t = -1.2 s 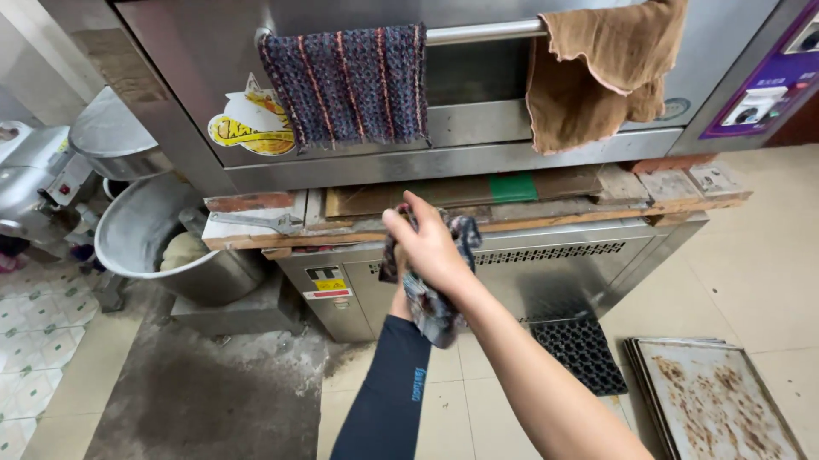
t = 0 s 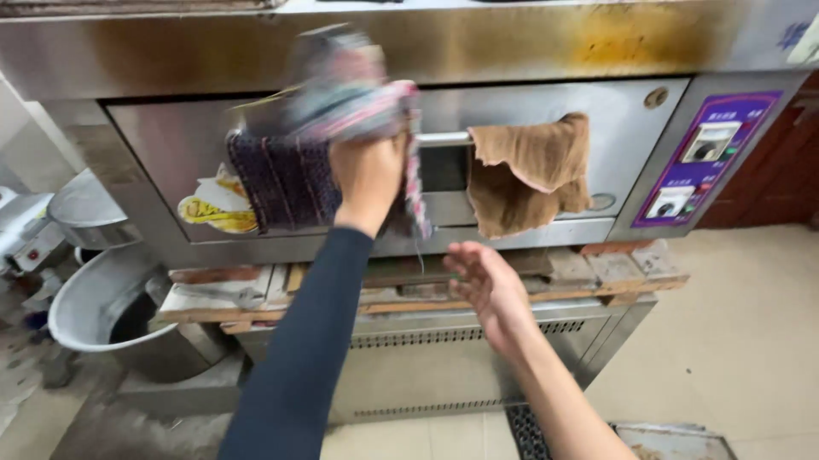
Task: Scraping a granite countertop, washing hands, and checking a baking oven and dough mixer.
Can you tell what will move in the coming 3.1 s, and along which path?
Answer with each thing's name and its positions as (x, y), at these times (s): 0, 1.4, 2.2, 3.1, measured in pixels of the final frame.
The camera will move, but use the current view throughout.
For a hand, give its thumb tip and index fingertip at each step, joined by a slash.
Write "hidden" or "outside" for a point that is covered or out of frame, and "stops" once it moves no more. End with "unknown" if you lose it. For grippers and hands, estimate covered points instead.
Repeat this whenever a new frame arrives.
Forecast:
left hand: (402, 118)/(389, 119) outside outside (21, 285)/(22, 296)
right hand: (485, 250)/(465, 248) (82, 339)/(100, 346) (25, 306)/(37, 318) (128, 319)/(131, 325)

